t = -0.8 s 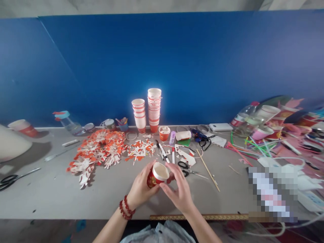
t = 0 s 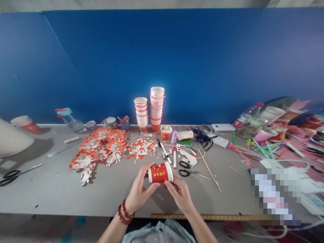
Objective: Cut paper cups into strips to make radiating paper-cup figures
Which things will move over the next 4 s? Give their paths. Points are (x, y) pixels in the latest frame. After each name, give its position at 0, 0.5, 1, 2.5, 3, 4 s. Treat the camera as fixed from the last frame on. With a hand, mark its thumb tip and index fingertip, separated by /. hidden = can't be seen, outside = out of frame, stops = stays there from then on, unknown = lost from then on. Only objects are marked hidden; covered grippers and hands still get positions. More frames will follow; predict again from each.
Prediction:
paper-cup doll with radiating orange strips: (85, 164) (85, 164) (85, 164) (85, 164) (119, 151) (150, 154)
left hand: (157, 181)/(154, 164) (155, 177)/(152, 162) (159, 176)/(156, 162) (75, 149)/(71, 149) (115, 141)/(113, 133) (146, 156)/(144, 151)
right hand: (166, 181)/(162, 182) (165, 182)/(159, 180) (166, 184)/(161, 186) (170, 178)/(168, 172) (133, 168)/(137, 154) (154, 161)/(155, 158)

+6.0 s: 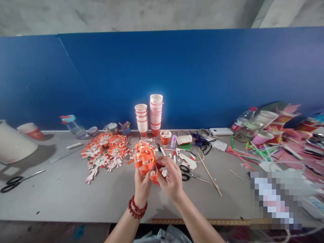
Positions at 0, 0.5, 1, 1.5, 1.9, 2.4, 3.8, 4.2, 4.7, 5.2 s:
paper-cup doll with radiating orange strips: (146, 161) (151, 161) (148, 162) (153, 157) (158, 165) (155, 164) (156, 157) (155, 157) (152, 156) (155, 158)
right hand: (157, 168)/(156, 167) (160, 164)/(163, 165) (162, 168)/(162, 170) (173, 154)/(176, 158) (173, 155)/(175, 156) (176, 153)/(177, 153) (162, 156)/(163, 160) (161, 157)/(162, 156) (160, 161)/(164, 162) (167, 163)/(169, 155)

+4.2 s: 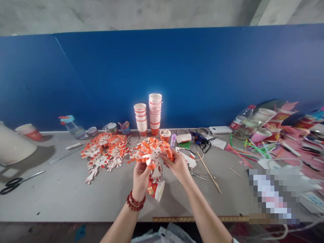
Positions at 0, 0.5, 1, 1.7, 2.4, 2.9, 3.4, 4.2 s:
paper-cup doll with radiating orange strips: (154, 157) (151, 155) (155, 157) (157, 166) (156, 164) (152, 158) (153, 154) (163, 155)
right hand: (161, 156)/(161, 155) (160, 160)/(163, 161) (166, 162)/(168, 154) (170, 166)/(166, 163) (169, 164)/(165, 161) (170, 159)/(168, 160) (157, 167)/(158, 171) (170, 150)/(171, 150)

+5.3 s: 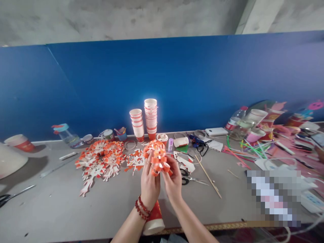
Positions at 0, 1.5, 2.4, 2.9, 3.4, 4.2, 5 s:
red paper cup with gold print: (154, 219) (154, 219) (153, 214) (157, 213) (159, 212) (156, 183) (159, 181)
paper-cup doll with radiating orange strips: (157, 158) (160, 163) (88, 170) (89, 169) (89, 168) (93, 172) (93, 172)
left hand: (158, 169)/(158, 156) (158, 164)/(157, 161) (90, 172)/(87, 172) unknown
right hand: (163, 166)/(166, 157) (165, 164)/(165, 163) outside/(150, 206) (158, 242)/(152, 202) (161, 229)/(153, 198) (165, 189)/(163, 176) (165, 196)/(157, 193)

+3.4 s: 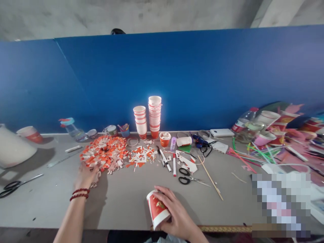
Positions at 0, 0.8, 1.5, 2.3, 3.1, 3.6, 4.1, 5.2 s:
red paper cup with gold print: (158, 209) (156, 181) (158, 180) (156, 186) (156, 184) (154, 191) stops
left hand: (98, 163)/(86, 162) (156, 191)/(156, 176) (153, 182)/(152, 171) (153, 186)/(149, 168) (158, 187)/(147, 173) (161, 197)/(151, 180) (159, 196)/(149, 182) (159, 194)/(151, 181)
right hand: (160, 226)/(153, 195) (165, 187)/(164, 175) (165, 195)/(157, 191) (168, 196)/(163, 191) (168, 192)/(168, 196) (169, 194)/(171, 201) (168, 195)/(169, 200) (172, 192)/(171, 200)

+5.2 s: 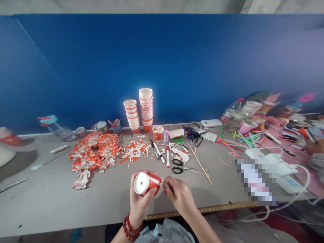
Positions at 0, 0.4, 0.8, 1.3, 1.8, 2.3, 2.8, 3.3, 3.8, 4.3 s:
red paper cup with gold print: (148, 184) (148, 184) (150, 184) (149, 188) (157, 207) (156, 198) (156, 182) (156, 192) (150, 189) (153, 176)
left hand: (154, 186)/(145, 174) (152, 183)/(145, 173) (152, 181)/(145, 173) (156, 203)/(147, 179) (158, 182)/(158, 185) (157, 183)/(160, 186) (155, 181)/(158, 180) (148, 173)/(148, 179) (151, 175)/(154, 177) (150, 178)/(148, 167)
right hand: (166, 182)/(166, 190) (167, 186)/(169, 192) (169, 188)/(169, 191) (165, 183)/(167, 190) (165, 185)/(166, 191) (163, 183)/(164, 186) (169, 177)/(171, 184) (162, 174)/(160, 178) (163, 179)/(163, 180) (164, 171)/(163, 173)

